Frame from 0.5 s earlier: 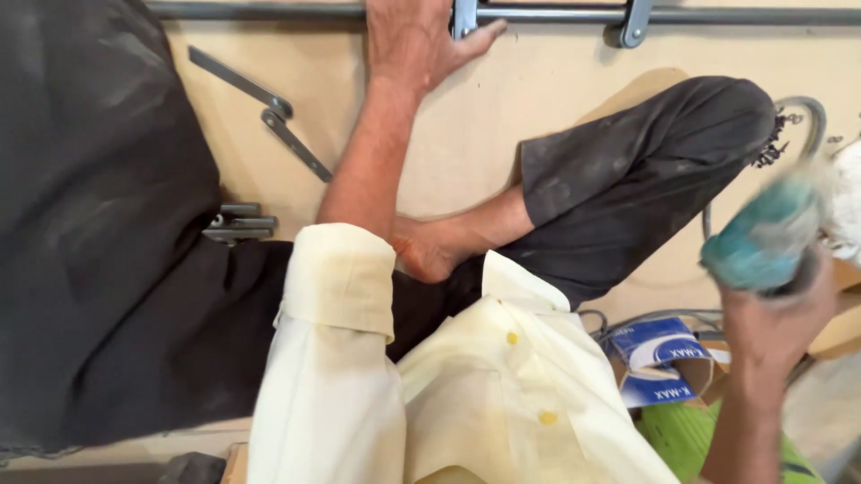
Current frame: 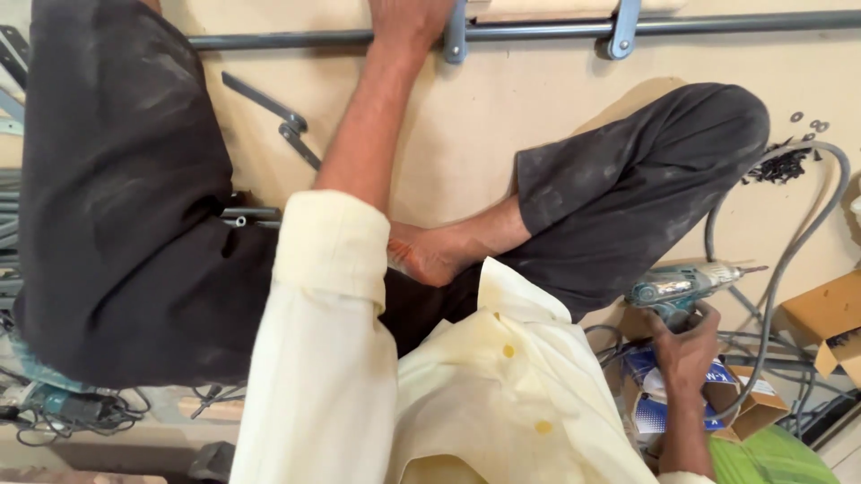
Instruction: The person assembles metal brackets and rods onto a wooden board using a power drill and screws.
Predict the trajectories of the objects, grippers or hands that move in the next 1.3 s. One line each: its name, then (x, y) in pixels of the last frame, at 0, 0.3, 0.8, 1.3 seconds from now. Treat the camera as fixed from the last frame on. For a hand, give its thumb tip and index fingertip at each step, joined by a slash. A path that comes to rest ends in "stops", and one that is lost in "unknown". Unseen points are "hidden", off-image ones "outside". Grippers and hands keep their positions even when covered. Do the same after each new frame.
teal power drill: (675, 296) (684, 317) stops
right hand: (650, 317)/(696, 308) (737, 277)/(761, 266) (791, 207)/(802, 196) (822, 149)/outside

